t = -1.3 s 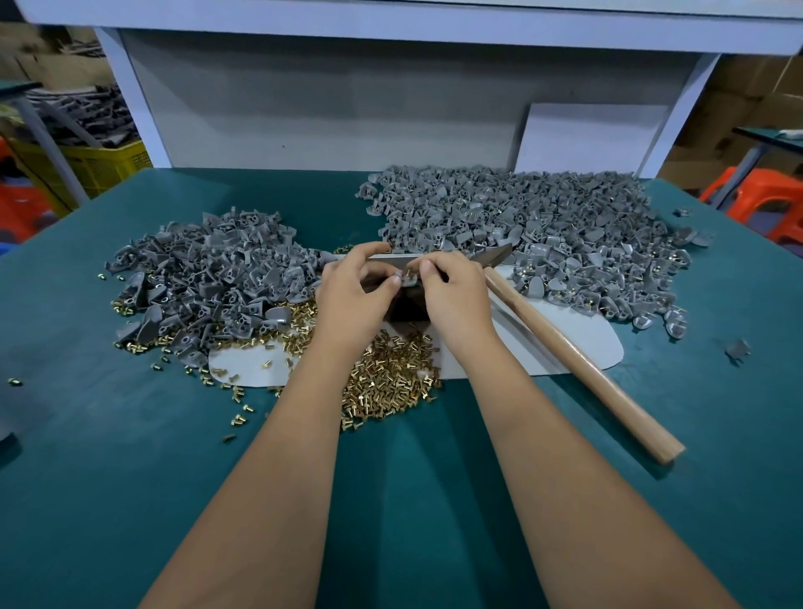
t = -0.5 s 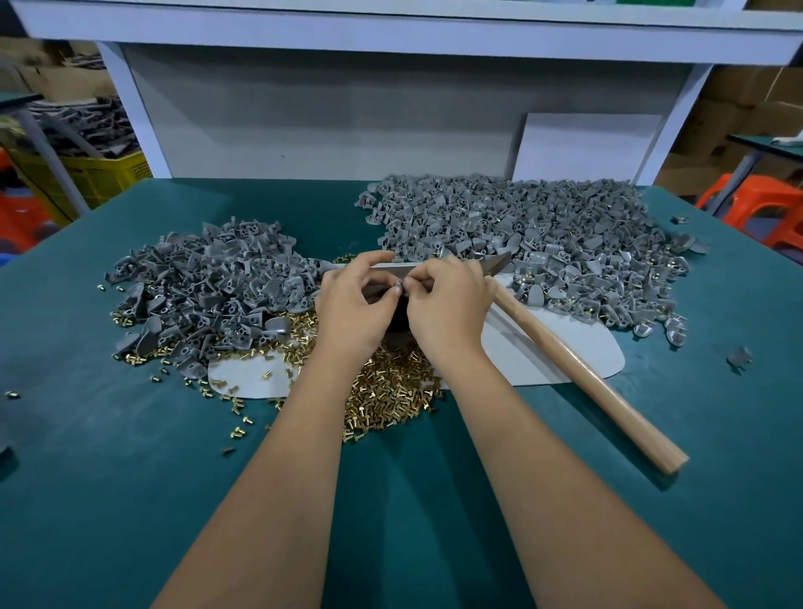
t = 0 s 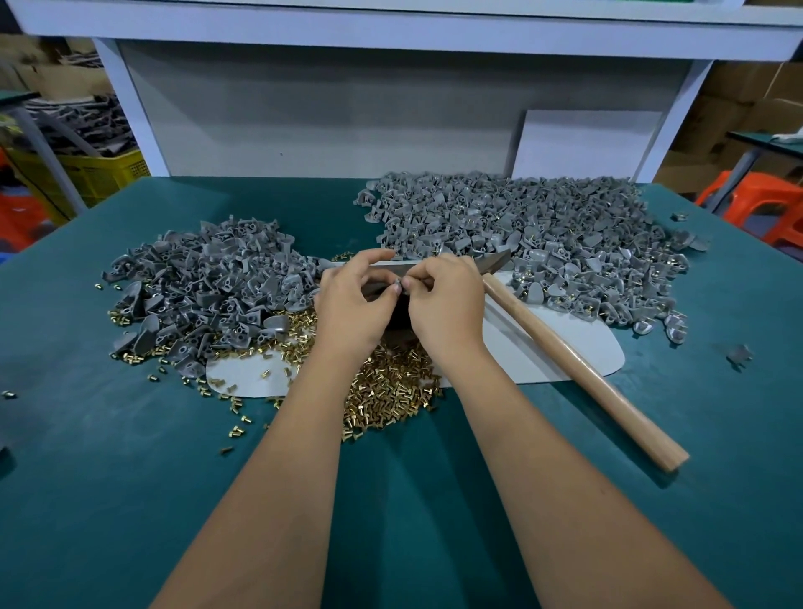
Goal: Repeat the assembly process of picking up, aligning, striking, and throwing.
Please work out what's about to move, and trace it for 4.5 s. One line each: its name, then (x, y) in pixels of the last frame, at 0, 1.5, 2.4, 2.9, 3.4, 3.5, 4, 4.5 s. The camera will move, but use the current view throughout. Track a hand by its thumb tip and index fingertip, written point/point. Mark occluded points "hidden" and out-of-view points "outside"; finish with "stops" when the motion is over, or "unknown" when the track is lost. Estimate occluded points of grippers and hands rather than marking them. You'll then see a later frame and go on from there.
wooden-handled hammer: (566, 357) (566, 357) (566, 357) (561, 354) (555, 304) (548, 301) (558, 297) (534, 311)
left hand: (395, 284)/(394, 248) (395, 282)/(387, 245) (396, 281)/(389, 252) (397, 280)/(395, 257) (396, 278)/(397, 275) stops
right hand: (412, 277)/(405, 284) (408, 274)/(402, 280) (412, 275)/(404, 274) (510, 310)/(517, 308) (461, 244)/(456, 203) (459, 242)/(450, 203) (461, 251)/(446, 219) (461, 274)/(443, 219)

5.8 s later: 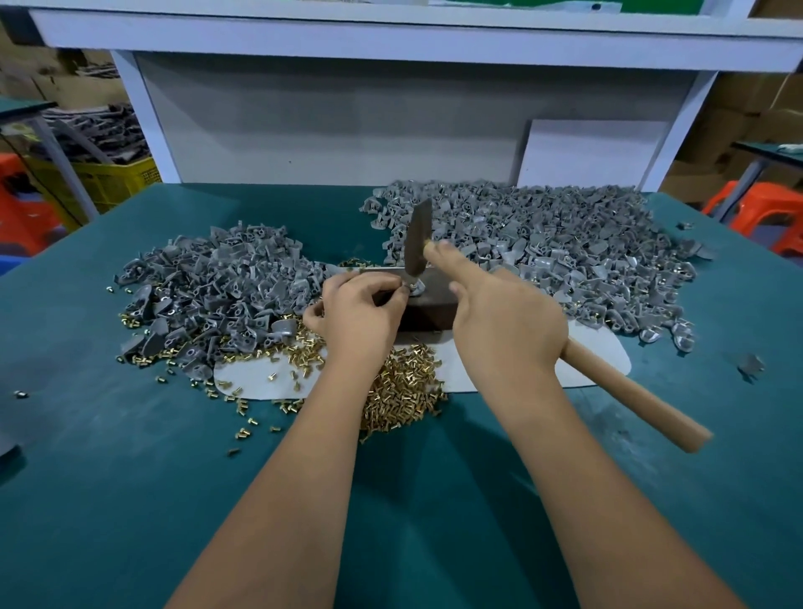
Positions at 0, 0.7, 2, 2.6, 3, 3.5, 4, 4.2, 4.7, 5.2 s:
wooden-handled hammer: (545, 331) (543, 312) (543, 315) (570, 347) (568, 361) (568, 361) (568, 361) (568, 361) (568, 356) (580, 344)
right hand: (462, 279)/(440, 230) (467, 265)/(449, 211) (460, 273)/(428, 227) (512, 290)/(518, 273) (461, 268)/(456, 264) (415, 269)/(422, 264) (420, 271)/(421, 267) (420, 272)/(420, 269) (501, 282)/(512, 272) (514, 281)/(529, 277)

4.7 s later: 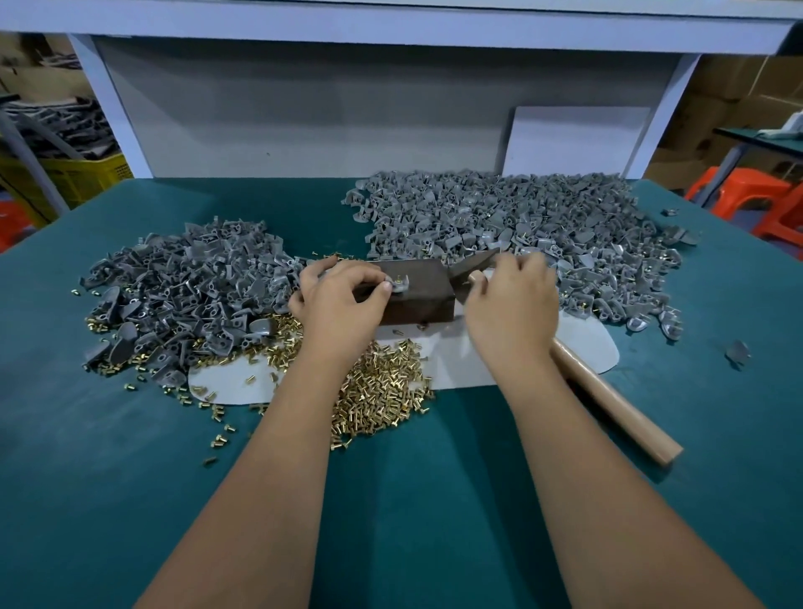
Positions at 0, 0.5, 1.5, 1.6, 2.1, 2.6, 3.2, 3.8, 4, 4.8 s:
wooden-handled hammer: (556, 348) (568, 335) (559, 289) (546, 309) (548, 293) (562, 352) (560, 354) (560, 354) (560, 354) (575, 332)
right hand: (486, 273)/(498, 263) (500, 272)/(515, 267) (454, 236)/(421, 196) (436, 257)/(405, 225) (464, 216)/(450, 175) (494, 283)/(498, 297) (401, 263)/(400, 273) (405, 264)/(405, 273) (405, 267)/(406, 279) (509, 266)/(520, 259)

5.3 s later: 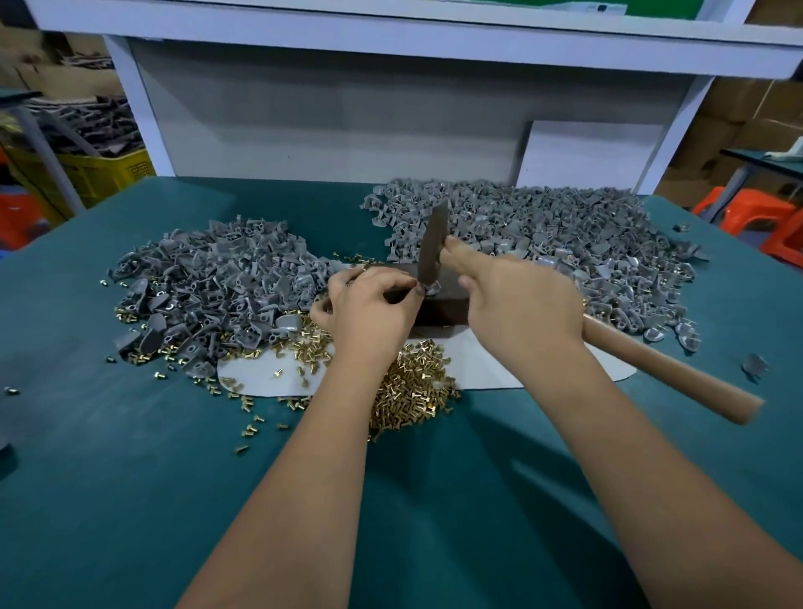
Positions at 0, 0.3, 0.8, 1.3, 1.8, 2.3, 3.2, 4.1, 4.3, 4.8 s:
wooden-handled hammer: (577, 323) (585, 314) (588, 308) (583, 346) (583, 360) stops
small gray plastic clip: hidden hidden hidden hidden hidden hidden hidden hidden (342, 281) (367, 256)
left hand: (420, 278)/(421, 285) (418, 281)/(417, 283) (418, 281)/(417, 286) (415, 278)/(419, 286) (412, 275)/(420, 284) (413, 276)/(423, 285) (405, 272)/(419, 279) (330, 300)/(344, 292) (330, 283)/(337, 273) (357, 261)/(356, 243)
right hand: (463, 269)/(437, 226) (466, 264)/(438, 228) (479, 261)/(444, 207) (513, 278)/(510, 245) (511, 303)/(515, 295) (436, 298)/(438, 259) (506, 219)/(560, 182) (366, 337)/(371, 338) (357, 349)/(369, 347) (347, 354)/(367, 345)

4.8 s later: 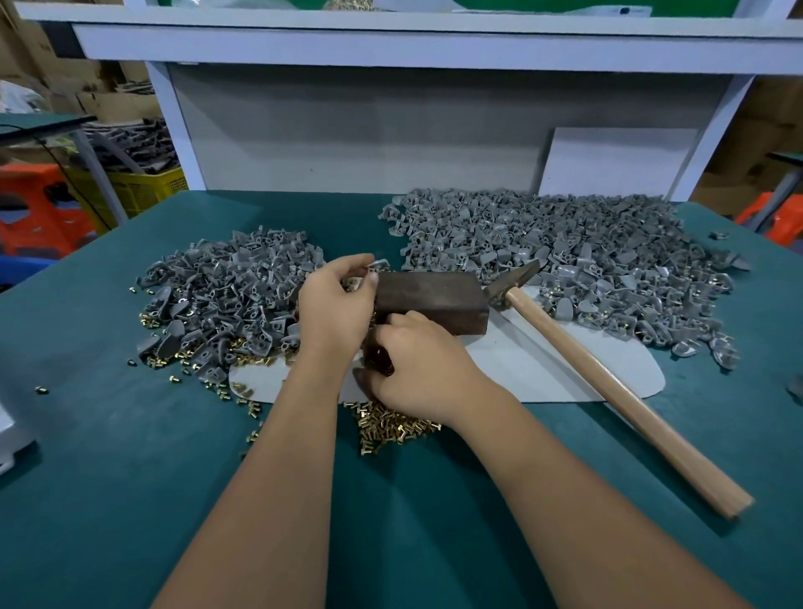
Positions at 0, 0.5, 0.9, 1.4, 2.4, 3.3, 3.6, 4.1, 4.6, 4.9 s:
small gray plastic clip: (378, 265) (381, 260) (430, 295) stops
left hand: (368, 269)/(368, 252) (366, 254)/(385, 277) (422, 281)/(422, 283) (420, 290)/(427, 287) stops
right hand: (354, 363)/(376, 354) (388, 312)/(390, 317) (457, 284)/(448, 276) (436, 292)/(424, 261) (438, 280)/(425, 277) (433, 283)/(428, 289) (435, 287)/(429, 293) (435, 284)/(427, 291) (459, 266)/(443, 286) (441, 281)/(430, 281)

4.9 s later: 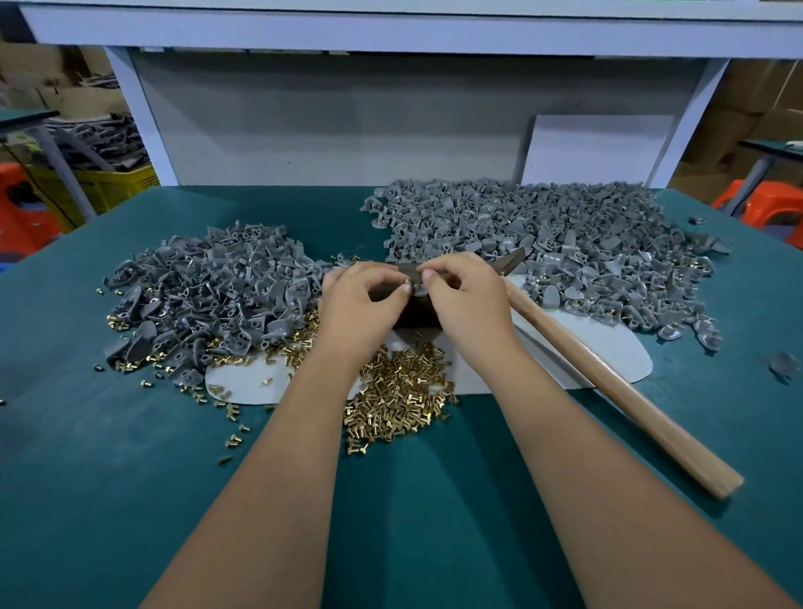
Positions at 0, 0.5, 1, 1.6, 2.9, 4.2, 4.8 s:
wooden-handled hammer: (590, 364) (590, 364) (590, 364) (590, 364) (590, 364) (605, 354) (576, 298)
right hand: (426, 272)/(415, 272) (422, 280)/(415, 282) (422, 280)/(416, 284) (426, 265)/(414, 274) (445, 251)/(420, 276) (537, 300)/(555, 305) (480, 253)/(463, 203)

